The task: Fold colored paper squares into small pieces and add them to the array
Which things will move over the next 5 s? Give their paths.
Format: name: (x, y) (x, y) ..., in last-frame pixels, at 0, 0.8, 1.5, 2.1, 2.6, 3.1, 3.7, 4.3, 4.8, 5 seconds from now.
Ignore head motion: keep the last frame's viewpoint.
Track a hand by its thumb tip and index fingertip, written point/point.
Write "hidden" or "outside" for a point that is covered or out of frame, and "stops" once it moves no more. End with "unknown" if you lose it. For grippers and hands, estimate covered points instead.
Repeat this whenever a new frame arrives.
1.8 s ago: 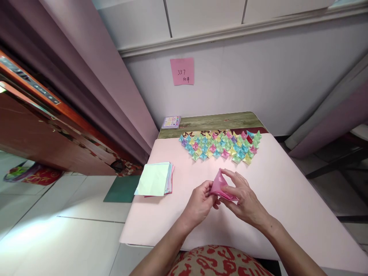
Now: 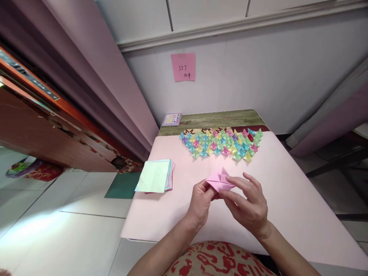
left hand: (222, 184)/(224, 183) (224, 185)/(220, 183) (220, 180)/(218, 181) (220, 183)/(221, 185) (216, 182)/(216, 181) (218, 183)/(222, 180) (224, 187)/(223, 193) (223, 185)/(225, 191) (224, 187)/(227, 193) (223, 189)/(229, 190)
right hand: (227, 192)/(220, 191) (223, 186)/(222, 181) (222, 182)/(221, 185) (226, 182)/(225, 178) (221, 196)/(220, 183) (221, 189)/(219, 186) (222, 183)/(225, 184) (225, 188)/(221, 186) (228, 190)/(219, 188) (231, 192)/(220, 187)

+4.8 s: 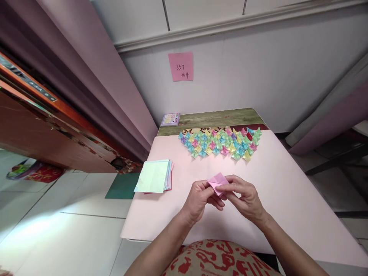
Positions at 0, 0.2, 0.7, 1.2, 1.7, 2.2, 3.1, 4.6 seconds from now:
pink origami paper: (218, 183) (220, 181) (218, 181) (219, 186) (217, 182) (221, 186) (217, 183) (206, 184)
left hand: (222, 187)/(225, 192) (221, 189)/(227, 190) (222, 188)/(226, 188) (216, 184)/(217, 189) (220, 186)/(218, 189) (218, 187)/(219, 182) (223, 188)/(220, 190) (194, 179)/(194, 184)
right hand: (226, 190)/(217, 188) (229, 192)/(218, 187) (222, 186)/(220, 177) (222, 188)/(219, 190) (223, 187)/(222, 181) (223, 192)/(221, 192) (226, 187)/(220, 187) (237, 186)/(235, 185)

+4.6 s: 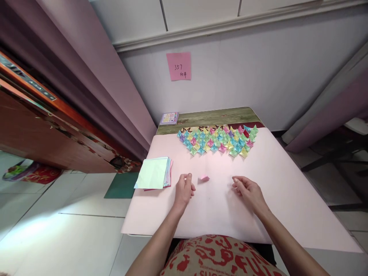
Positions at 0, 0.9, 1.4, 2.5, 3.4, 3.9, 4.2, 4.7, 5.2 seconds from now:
pink origami paper: (204, 179) (205, 185) (204, 185) (212, 181) (211, 181) (200, 159) (196, 158) stops
left hand: (193, 175)/(193, 180) (200, 191)/(203, 186) (202, 185)/(203, 186) (210, 179)/(210, 182) (208, 181)/(210, 179) (192, 184)/(195, 184) (192, 184)/(195, 185) (191, 185)/(195, 185) (166, 172)/(160, 168)
right hand: (234, 180)/(232, 180) (225, 184)/(224, 184) (210, 182)/(207, 182) (217, 183)/(214, 181) (218, 184)/(215, 184) (204, 162)/(203, 163) (201, 160)/(201, 162) (197, 159)/(199, 159) (219, 181)/(221, 186)

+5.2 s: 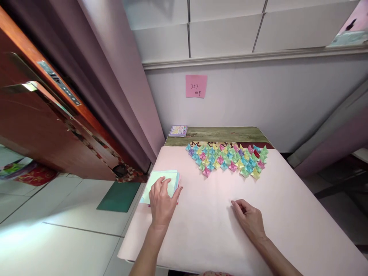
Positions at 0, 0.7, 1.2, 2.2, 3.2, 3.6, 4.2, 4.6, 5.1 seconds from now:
light green origami paper: (159, 184) (160, 182) (155, 181) (159, 187) (217, 203) (215, 204) (216, 204) (218, 204) (214, 200)
left hand: (178, 187)/(172, 181) (170, 191)/(166, 186) (159, 187)/(158, 190) (158, 186)/(158, 189) (201, 217)/(212, 202) (201, 217)/(212, 211) (203, 218)/(211, 210) (207, 212)/(209, 211) (211, 213)/(207, 214)
right hand: (233, 202)/(234, 208) (233, 203)/(233, 207) (233, 204)/(233, 208) (234, 204)/(233, 208) (237, 206)/(235, 200) (236, 211)/(229, 206) (235, 215)/(232, 214) (232, 209)/(232, 209) (229, 204)/(232, 213)

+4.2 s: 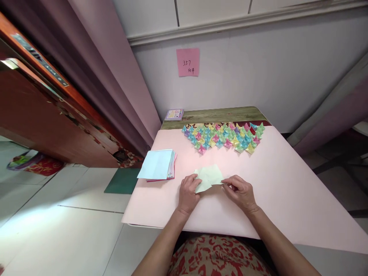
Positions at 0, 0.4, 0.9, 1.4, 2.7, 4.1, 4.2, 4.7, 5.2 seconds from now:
light green origami paper: (208, 177) (210, 177) (207, 174) (209, 174) (215, 172) (222, 175) (221, 176) (221, 176) (221, 180)
left hand: (196, 189)/(203, 182) (200, 184)/(201, 183) (202, 183)/(199, 185) (212, 174)/(209, 171) (221, 178)/(219, 173) (219, 177)/(219, 179) (219, 177)/(219, 180) (221, 178)/(216, 167) (220, 177)/(218, 179)
right hand: (226, 184)/(223, 183) (224, 180)/(224, 181) (221, 176)/(224, 184) (227, 182)/(227, 176) (219, 173)/(216, 171) (230, 176)/(232, 165) (229, 177)/(227, 172) (226, 177)/(226, 169) (225, 178)/(227, 174)

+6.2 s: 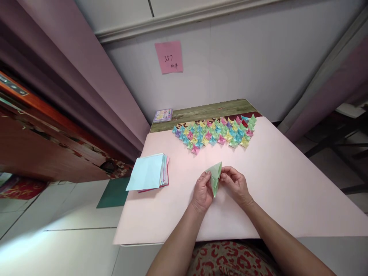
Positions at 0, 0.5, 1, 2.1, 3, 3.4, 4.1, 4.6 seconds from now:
light green origami paper: (215, 176) (218, 178) (219, 180) (220, 183) (218, 176) (218, 178) (218, 183) (217, 175)
left hand: (212, 172)/(212, 171) (214, 174)/(215, 174) (213, 174)/(215, 176) (214, 177)/(209, 162) (215, 179)/(214, 172) (211, 176)/(214, 177) (212, 177)/(214, 176) (218, 181)/(212, 172)

